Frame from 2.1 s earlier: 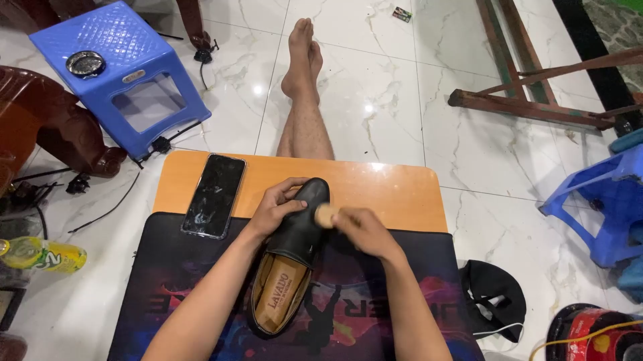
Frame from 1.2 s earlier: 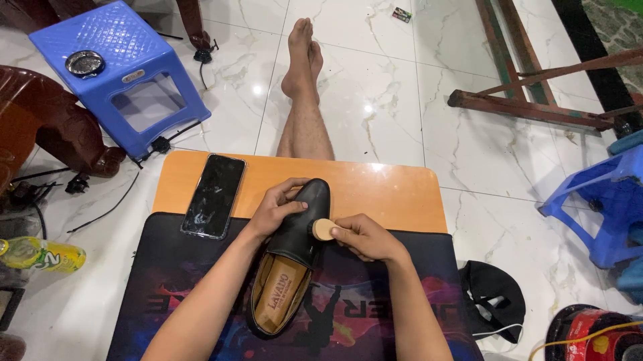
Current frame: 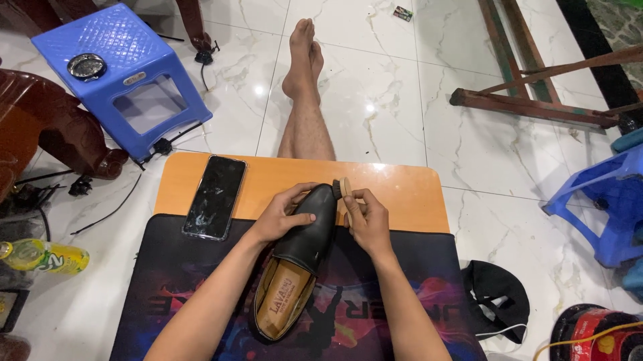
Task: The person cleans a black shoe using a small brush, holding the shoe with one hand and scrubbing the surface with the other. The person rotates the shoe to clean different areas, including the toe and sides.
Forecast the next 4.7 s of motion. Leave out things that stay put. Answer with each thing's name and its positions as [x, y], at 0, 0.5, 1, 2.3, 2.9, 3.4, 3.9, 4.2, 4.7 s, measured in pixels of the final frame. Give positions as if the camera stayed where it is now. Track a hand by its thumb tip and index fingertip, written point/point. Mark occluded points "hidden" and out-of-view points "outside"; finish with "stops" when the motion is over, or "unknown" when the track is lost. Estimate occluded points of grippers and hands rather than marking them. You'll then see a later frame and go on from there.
black leather loafer: [297, 257] [295, 256] [293, 252] [296, 244] [303, 244] [307, 242] [308, 225] [306, 215] [306, 216]
small wooden shoe brush: [346, 198] [345, 207] [338, 208] [338, 231] [350, 204] [351, 203] [345, 207] [343, 208] [328, 239]
left hand: [316, 218]/[320, 185] [313, 213]/[317, 183] [308, 208]/[311, 179] [298, 199]/[292, 169] [311, 202]/[305, 172] [289, 234]/[324, 193] [284, 214]/[310, 181] [280, 206]/[299, 174] [282, 208]/[301, 174]
right hand: [349, 194]/[346, 203] [344, 207]/[343, 213] [338, 214]/[341, 216] [339, 243]/[339, 236] [352, 209]/[353, 208] [351, 208]/[352, 204] [346, 218]/[349, 204] [344, 219]/[348, 209] [329, 250]/[330, 236]

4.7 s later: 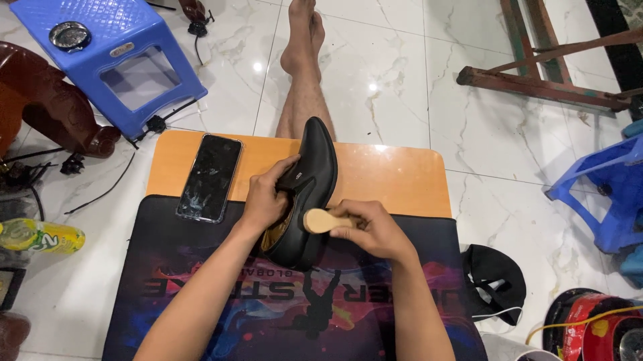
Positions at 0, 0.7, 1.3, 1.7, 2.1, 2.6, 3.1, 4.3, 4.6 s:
small wooden shoe brush: [328, 222] [326, 226] [329, 217] [321, 238] [324, 214] [316, 229] [322, 215] [309, 250] [307, 246]
left hand: [280, 189]/[300, 154] [279, 191]/[300, 155] [280, 192]/[300, 155] [280, 190]/[300, 155] [264, 184]/[282, 174] [259, 186]/[270, 185] stops
right hand: [329, 233]/[330, 219] [331, 236]/[334, 225] [327, 230]/[330, 221] [324, 248]/[321, 242] [328, 225]/[329, 223] [319, 235]/[324, 235] [330, 215]/[332, 223] [317, 252]/[323, 254] [317, 250]/[319, 252]

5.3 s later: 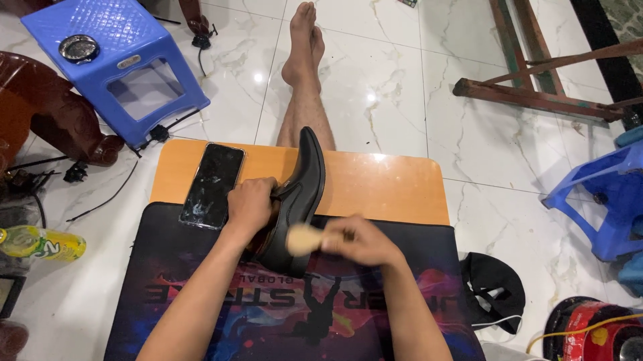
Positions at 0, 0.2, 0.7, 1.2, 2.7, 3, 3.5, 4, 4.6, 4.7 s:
small wooden shoe brush: [311, 239] [312, 238] [325, 205] [309, 246] [322, 220] [326, 208] [318, 230] [315, 237] stops
right hand: [321, 245]/[326, 248] [323, 249]/[328, 251] [335, 214]/[335, 224] [318, 250]/[319, 251] [330, 214]/[337, 229] [339, 203]/[343, 223] [323, 223]/[335, 238] [319, 234]/[335, 242] [318, 237]/[335, 240] [320, 233]/[336, 236]

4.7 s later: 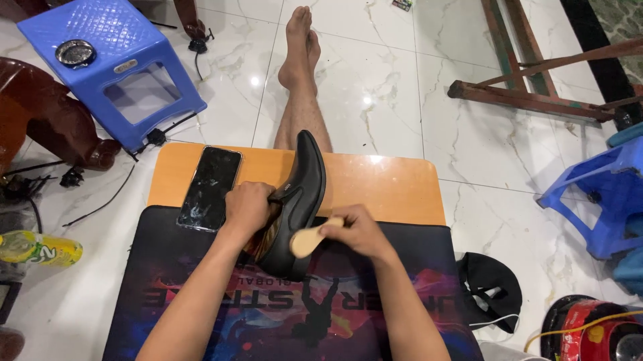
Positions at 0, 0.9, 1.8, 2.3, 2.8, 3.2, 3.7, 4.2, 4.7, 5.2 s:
small wooden shoe brush: [313, 237] [303, 247] [310, 246] [302, 251] [308, 239] [296, 261] [311, 246] [312, 234] [302, 250] [319, 224]
left hand: [262, 201]/[270, 203] [258, 197]/[267, 206] [260, 195]/[266, 208] [260, 196]/[267, 208] [256, 193]/[264, 206] [258, 194]/[266, 207] [257, 194]/[266, 208] [270, 197]/[273, 193] [264, 194]/[276, 192] [279, 207]/[277, 202]
right hand: [316, 233]/[332, 236] [304, 243]/[319, 241] [316, 239]/[329, 231] [306, 246]/[324, 235] [314, 237]/[337, 231] [300, 259]/[322, 250] [313, 246]/[335, 236] [319, 232]/[339, 226] [307, 243]/[320, 238] [327, 217]/[338, 211]

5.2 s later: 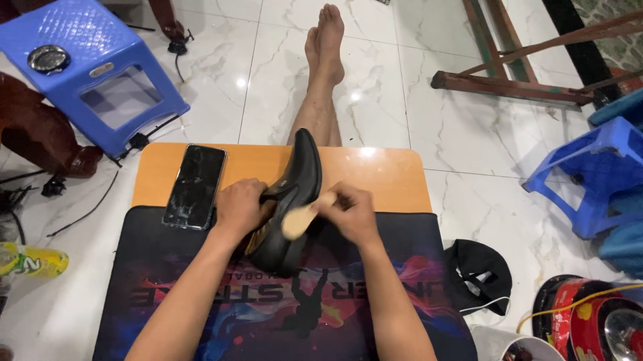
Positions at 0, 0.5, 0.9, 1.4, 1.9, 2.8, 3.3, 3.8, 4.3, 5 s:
black leather loafer: [288, 205] [288, 212] [284, 216] [283, 219] [282, 218] [283, 214] [286, 216] [288, 215] [284, 218] [279, 215]
small wooden shoe brush: [305, 216] [287, 248] [289, 238] [302, 204] [304, 199] [315, 188] [339, 164] [333, 157] [299, 198] [298, 219]
right hand: [312, 208]/[324, 201] [290, 241]/[303, 222] [287, 228]/[301, 211] [300, 195]/[319, 186] [306, 191]/[327, 185] [319, 178]/[340, 172] [343, 156]/[360, 156] [345, 139]/[349, 160] [306, 183]/[330, 194] [304, 205]/[320, 209]

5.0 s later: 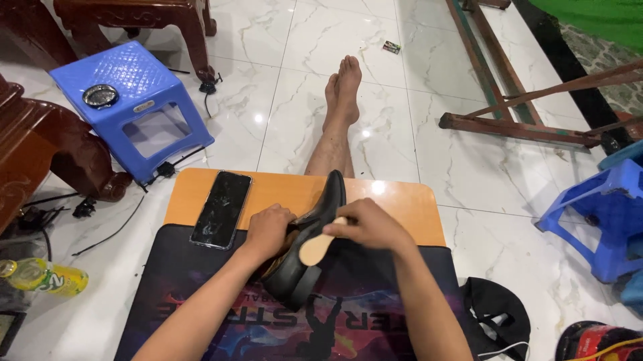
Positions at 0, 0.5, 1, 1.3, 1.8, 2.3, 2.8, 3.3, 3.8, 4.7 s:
small wooden shoe brush: [320, 244] [302, 262] [299, 257] [323, 242] [317, 249] [302, 272] [301, 276] [306, 272] [322, 248] [322, 258]
right hand: [327, 230]/[341, 234] [310, 253]/[332, 250] [305, 244]/[333, 250] [330, 229]/[356, 241] [322, 236]/[352, 242] [305, 262]/[336, 257] [302, 263]/[334, 259] [311, 261]/[337, 256] [324, 237]/[357, 244] [326, 247]/[353, 242]

